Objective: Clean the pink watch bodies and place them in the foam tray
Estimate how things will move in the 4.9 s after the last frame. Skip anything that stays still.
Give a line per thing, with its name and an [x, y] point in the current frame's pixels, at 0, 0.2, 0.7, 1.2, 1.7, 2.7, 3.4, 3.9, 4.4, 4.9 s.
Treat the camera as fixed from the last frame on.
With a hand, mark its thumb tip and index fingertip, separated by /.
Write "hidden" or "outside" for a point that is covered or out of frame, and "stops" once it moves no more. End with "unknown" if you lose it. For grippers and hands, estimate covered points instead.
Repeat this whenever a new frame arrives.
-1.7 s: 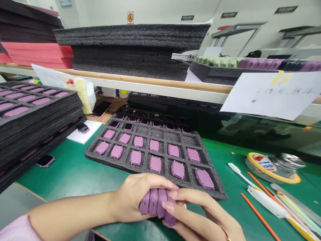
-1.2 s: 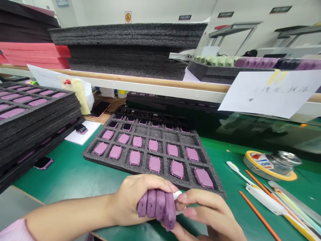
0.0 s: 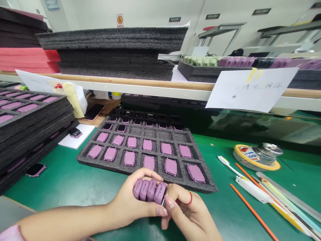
pink watch body: [160, 193] [159, 193] [162, 199] [163, 198] [163, 198] [163, 200] [159, 198] [160, 198] [161, 200] [162, 201]
pink watch body: [151, 190] [151, 191] [154, 196] [156, 196] [156, 195] [156, 196] [151, 195] [152, 195] [153, 197] [154, 198]
pink watch body: [144, 189] [145, 190] [148, 193] [150, 193] [150, 191] [149, 192] [143, 194] [145, 193] [145, 195] [147, 196]
pink watch body: [137, 189] [138, 189] [143, 188] [145, 189] [145, 188] [145, 188] [136, 192] [138, 192] [139, 193] [140, 193]
white and yellow toothbrush: [252, 186] [252, 186] [252, 186] [252, 186] [252, 186] [252, 186] [252, 186] [250, 170] [190, 196] [203, 179]
folded white wipe: [254, 190] [254, 190] [254, 186] [171, 204] [164, 198] [170, 191] [244, 189] stops
left hand: [170, 218]/[159, 181] [169, 211]/[158, 183] [166, 217]/[163, 191] [168, 221]/[165, 190] [168, 219]/[164, 193] [169, 217]/[163, 193] [167, 220]/[162, 188] [169, 227]/[163, 188] [170, 233]/[163, 194] [172, 229]/[164, 193]
right hand: [166, 195]/[169, 217] [160, 193]/[166, 214] [244, 176]/[244, 183] [171, 203]/[165, 205] [167, 198]/[164, 202] [174, 192]/[171, 193] [261, 173]/[258, 176] [239, 163]/[236, 174] [188, 166]/[194, 187] [190, 164]/[196, 186]

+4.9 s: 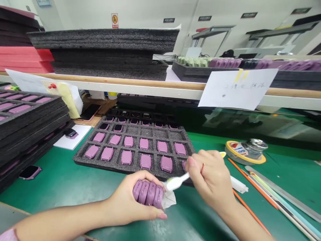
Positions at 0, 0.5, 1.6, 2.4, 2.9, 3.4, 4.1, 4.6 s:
pink watch body: [158, 197] [161, 204] [164, 198] [166, 195] [162, 194] [159, 192] [163, 196] [164, 198]
pink watch body: [151, 194] [154, 201] [156, 199] [158, 196] [155, 193] [152, 190] [156, 195] [158, 197]
pink watch body: [143, 192] [146, 199] [148, 201] [151, 195] [148, 192] [145, 189] [149, 193] [151, 195]
pink watch body: [137, 190] [138, 198] [140, 202] [144, 196] [141, 192] [139, 188] [143, 192] [145, 195]
white and yellow toothbrush: [195, 173] [208, 158] [233, 169] [233, 169] [241, 164] [249, 145] [183, 187] [186, 170]
left hand: [168, 222]/[160, 189] [170, 232]/[163, 194] [167, 221]/[167, 185] [157, 208]/[161, 182] unknown
right hand: [184, 160]/[189, 180] [193, 149]/[204, 171] [154, 211]/[145, 163] [142, 226]/[143, 170] [213, 145]/[213, 142] [233, 137]/[232, 130] [175, 183]/[184, 199] [175, 167]/[182, 182]

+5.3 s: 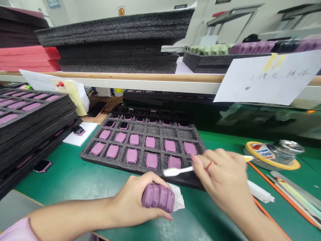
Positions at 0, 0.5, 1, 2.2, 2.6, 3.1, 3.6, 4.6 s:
pink watch body: [170, 202] [169, 199] [169, 202] [177, 208] [178, 205] [168, 207] [169, 207] [162, 194]
pink watch body: [163, 197] [160, 196] [160, 200] [169, 202] [169, 201] [160, 202] [161, 204] [154, 191]
pink watch body: [155, 196] [152, 194] [151, 198] [160, 197] [160, 198] [152, 197] [153, 203] [146, 189]
pink watch body: [148, 195] [144, 193] [142, 199] [151, 194] [151, 195] [145, 193] [144, 203] [138, 188]
white and yellow toothbrush: [207, 165] [205, 176] [242, 169] [266, 184] stops
left hand: [176, 224]/[167, 190] [176, 227]/[163, 189] [172, 234]/[166, 189] outside/[180, 199] outside/[177, 205] outside/[178, 197] [174, 231]/[173, 195] [170, 222]/[165, 182]
right hand: [192, 162]/[197, 180] [197, 164]/[199, 177] [235, 153]/[246, 165] [154, 208]/[168, 161] [154, 204]/[169, 157] [152, 209]/[162, 174] [153, 229]/[154, 174] [166, 212]/[171, 189]

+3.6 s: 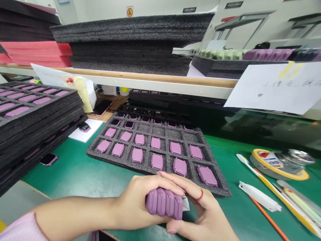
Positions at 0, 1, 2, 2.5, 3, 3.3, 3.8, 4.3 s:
pink watch body: [178, 207] [172, 194] [178, 200] [177, 197] [174, 195] [178, 200] [173, 196] [193, 135]
pink watch body: [170, 204] [165, 190] [167, 192] [165, 190] [164, 186] [165, 189] [161, 193] [163, 194]
pink watch body: [161, 202] [154, 188] [154, 185] [155, 185] [154, 184] [154, 183] [153, 192] [152, 191]
pink watch body: [152, 202] [147, 187] [148, 184] [148, 183] [148, 182] [149, 182] [147, 184] [145, 189]
left hand: [183, 230]/[182, 195] [180, 222]/[174, 182] [165, 185]/[189, 203] [166, 187]/[179, 185] [168, 189]/[175, 182] [164, 177]/[172, 182] [164, 173]/[179, 189] [164, 174]/[170, 189]
right hand: [161, 228]/[163, 173] [174, 211]/[181, 189] [166, 208]/[171, 176] unknown

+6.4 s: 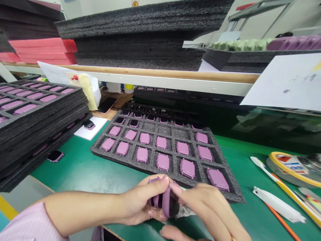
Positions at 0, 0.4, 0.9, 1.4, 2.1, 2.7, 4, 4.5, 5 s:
pink watch body: [170, 202] [174, 202] [183, 129] [182, 133] stops
pink watch body: [157, 199] [158, 199] [159, 195] [164, 191] [168, 195] stops
pink watch body: [151, 198] [151, 199] [150, 190] [151, 192] [153, 194] stops
left hand: [170, 175]/[175, 195] [170, 173]/[175, 189] [171, 181]/[167, 189] [160, 162]/[172, 191] [166, 166]/[185, 191] [166, 167]/[189, 195] [167, 168]/[187, 194] [168, 168]/[180, 194] [169, 172]/[177, 195]
right hand: [164, 222]/[169, 189] [169, 209]/[174, 182] [177, 133]/[179, 127] [163, 205]/[170, 184] [216, 169]/[217, 175] [199, 181]/[197, 179] [197, 183]/[193, 183] [199, 212]/[179, 204] unknown

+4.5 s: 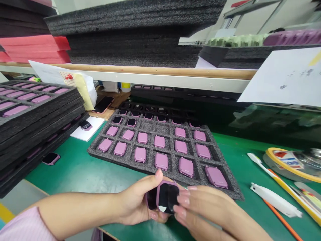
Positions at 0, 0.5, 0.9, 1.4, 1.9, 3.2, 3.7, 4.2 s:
pink watch body: [168, 197] [166, 197] [168, 198] [166, 131] [160, 127] stops
pink watch body: [152, 197] [152, 198] [151, 197] [153, 192] [160, 197] [164, 187] stops
left hand: [166, 169]/[179, 195] [167, 173]/[176, 196] [166, 167]/[170, 191] [180, 194]/[168, 196] [173, 176]/[170, 196] [161, 159]/[180, 185] [159, 159]/[171, 185] [164, 168]/[169, 185]

